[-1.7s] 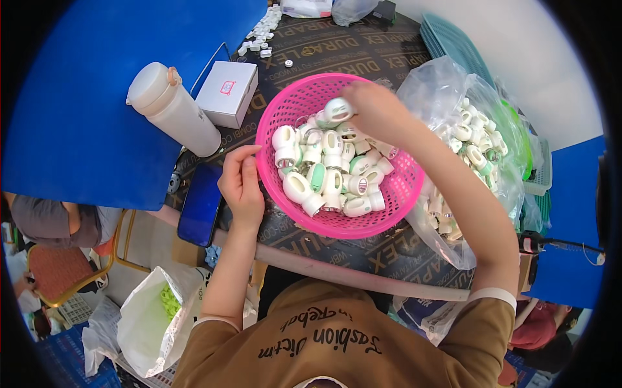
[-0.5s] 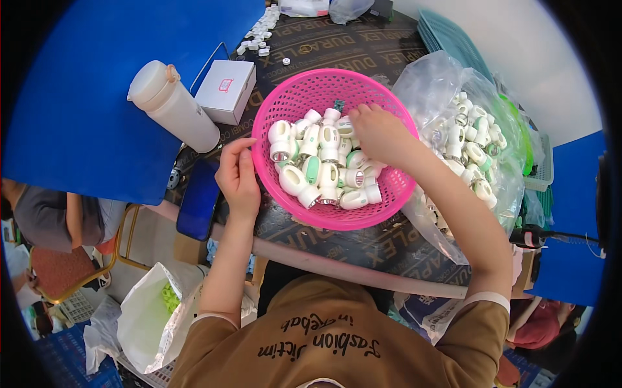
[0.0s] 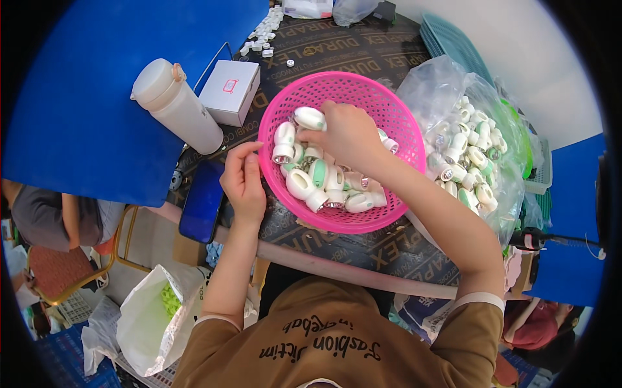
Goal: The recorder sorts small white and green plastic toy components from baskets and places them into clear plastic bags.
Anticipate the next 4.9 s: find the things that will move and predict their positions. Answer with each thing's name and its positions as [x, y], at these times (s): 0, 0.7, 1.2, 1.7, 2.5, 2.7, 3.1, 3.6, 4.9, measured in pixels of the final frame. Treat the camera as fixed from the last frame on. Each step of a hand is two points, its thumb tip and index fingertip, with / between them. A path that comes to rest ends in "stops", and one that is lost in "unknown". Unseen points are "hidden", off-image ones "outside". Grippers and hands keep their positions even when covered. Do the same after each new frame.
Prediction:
bunch of white and green mini flashlights: [310, 119] [325, 105] hidden hidden hidden hidden hidden hidden hidden
bunch of white and green mini flashlights: hidden hidden [342, 138] [327, 138] [334, 128] [358, 125] [501, 114] hidden hidden
bunch of white and green mini flashlights: [284, 142] [284, 142] [284, 142] [284, 142] [284, 142] [284, 142] [284, 142] [294, 136] [484, 124]
left hand: [251, 155]/[258, 146] [262, 150]/[270, 144] [264, 151]/[273, 143] [253, 155]/[260, 146] [269, 149]/[278, 141] [274, 150]/[283, 142] [271, 148]/[279, 140] [254, 154]/[260, 144] [265, 150]/[273, 142]
right hand: [305, 137]/[328, 122] [330, 126]/[325, 106] [494, 129]/[503, 104] [349, 129]/[339, 122] [353, 144]/[350, 139] [379, 136]/[372, 122] [502, 129]/[504, 108] [347, 144]/[329, 132] [479, 140]/[480, 107]

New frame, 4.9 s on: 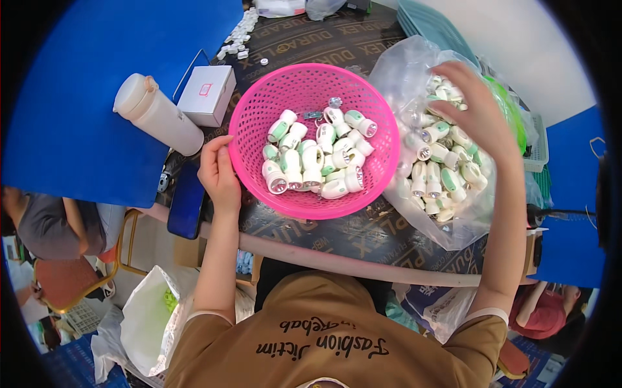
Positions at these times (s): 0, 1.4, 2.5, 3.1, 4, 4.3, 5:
bunch of white and green mini flashlights: [360, 123] [324, 117] [487, 108] hidden hidden hidden hidden
pair of white and green mini flashlights: [358, 147] [358, 147] [358, 147] [356, 151] [371, 116] [377, 114] [432, 88]
left hand: [220, 147]/[227, 138] [207, 152]/[214, 143] [231, 140]/[239, 131] [212, 151]/[219, 142] [219, 146]/[226, 138] unknown
right hand: [438, 107]/[435, 72] [328, 118]/[330, 113] [485, 81]/[499, 68] [361, 151]/[343, 135] [374, 131]/[367, 88] [384, 132]/[379, 90] [436, 108]/[435, 65]

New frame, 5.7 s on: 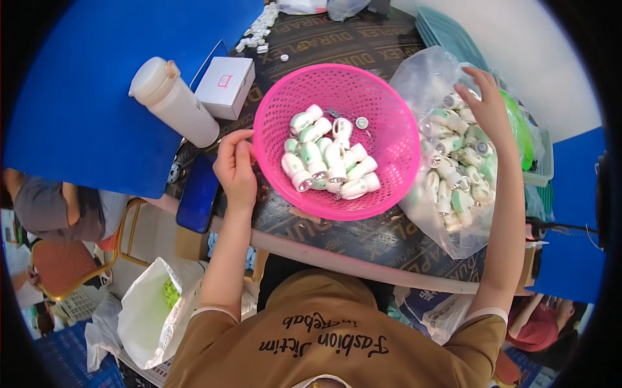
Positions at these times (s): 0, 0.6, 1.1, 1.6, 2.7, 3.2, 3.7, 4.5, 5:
pair of white and green mini flashlights: [354, 156] [345, 162] [352, 135] [348, 137] hidden hidden hidden hidden hidden
pair of white and green mini flashlights: [363, 169] [363, 169] [363, 169] [363, 169] [363, 169] [363, 143] [367, 163] hidden hidden
right hand: [454, 93]/[462, 76] [356, 162]/[344, 150] [368, 135]/[355, 122] [360, 125]/[353, 120] [428, 141]/[427, 124] [375, 152]/[368, 141] [394, 160]/[387, 151] [482, 122]/[471, 93] [354, 158]/[347, 153]

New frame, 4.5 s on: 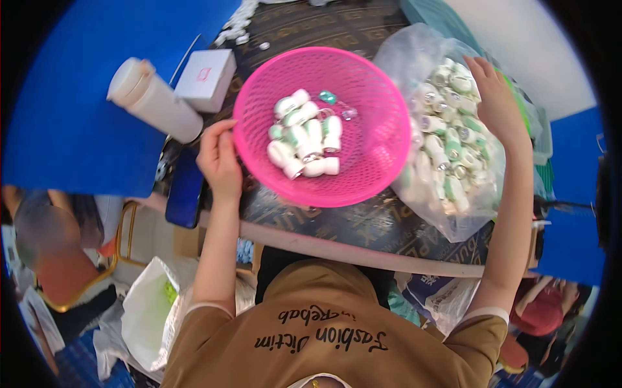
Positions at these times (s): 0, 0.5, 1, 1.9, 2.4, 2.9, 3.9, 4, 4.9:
pair of white and green mini flashlights: [331, 133] [331, 133] [331, 133] [331, 133] [320, 120] [310, 150] [440, 63] stops
left hand: [225, 132]/[232, 122] [213, 135]/[221, 127] [220, 132]/[227, 124] [228, 128]/[237, 121] [212, 137]/[220, 129] [215, 135]/[223, 127] [228, 128]/[237, 121] [226, 130]/[234, 122] [210, 135]/[219, 126]
right hand: [476, 95]/[461, 64] [338, 139]/[330, 133] [330, 165]/[331, 161] [463, 80]/[475, 71] [317, 128]/[313, 107] [302, 150]/[305, 130] [457, 69]/[458, 64] [455, 57]/[453, 53] [309, 121]/[297, 114]

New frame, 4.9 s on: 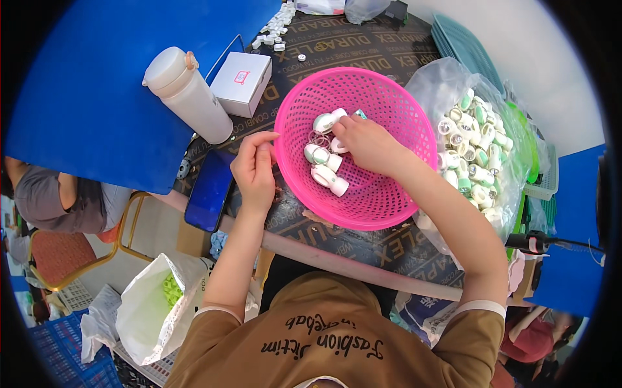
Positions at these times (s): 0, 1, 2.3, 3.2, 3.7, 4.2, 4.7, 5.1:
pink round plastic basket: [356, 148] [356, 148] [356, 148] [356, 148] [362, 145] [398, 155] [392, 124] [348, 103]
clear plastic bag of mini flashlights: [466, 155] [466, 155] [466, 155] [466, 155] [483, 177] [495, 176] stops
small circuit board with wired LED: [361, 114] [361, 114] [361, 114] [361, 114] [361, 114] [409, 121] [471, 220] hidden
left hand: [264, 143]/[274, 136] [276, 140]/[286, 135] [271, 142]/[281, 136] [443, 220]/[449, 196] [376, 232]/[386, 221] [398, 256]/[408, 254] [417, 225]/[436, 217] [391, 173]/[400, 158]
right hand: [354, 145]/[344, 136] [359, 125]/[355, 114] [337, 181]/[325, 143] [522, 197]/[534, 182] [520, 208]/[534, 195] [469, 200]/[466, 180] [550, 288]/[555, 276] [584, 227]/[583, 222]

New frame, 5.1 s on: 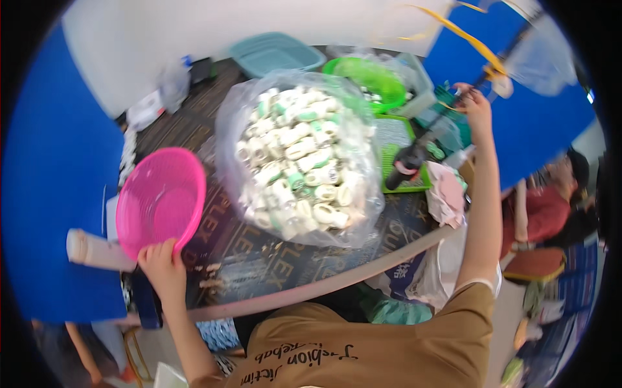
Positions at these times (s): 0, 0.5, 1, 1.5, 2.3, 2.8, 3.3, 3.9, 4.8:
clear plastic bag of mini flashlights: [299, 158] [291, 162] [301, 164] [290, 163] [286, 164] [286, 164] [281, 163] [281, 168] [271, 163]
left hand: [178, 248]/[173, 237] [249, 120]/[245, 121] [236, 116]/[216, 112] [220, 123]/[218, 130] [225, 143]/[226, 143] [217, 128]/[214, 132] [210, 91]/[216, 96] [220, 180]/[225, 174] [200, 181]/[208, 176]
right hand: [469, 94]/[465, 91] [330, 166]/[326, 144] [363, 129]/[356, 129] [373, 117]/[364, 112] [240, 102]/[249, 98] [265, 99]/[263, 93] [265, 105]/[269, 104] [262, 102]/[263, 88] [249, 107]/[240, 96]

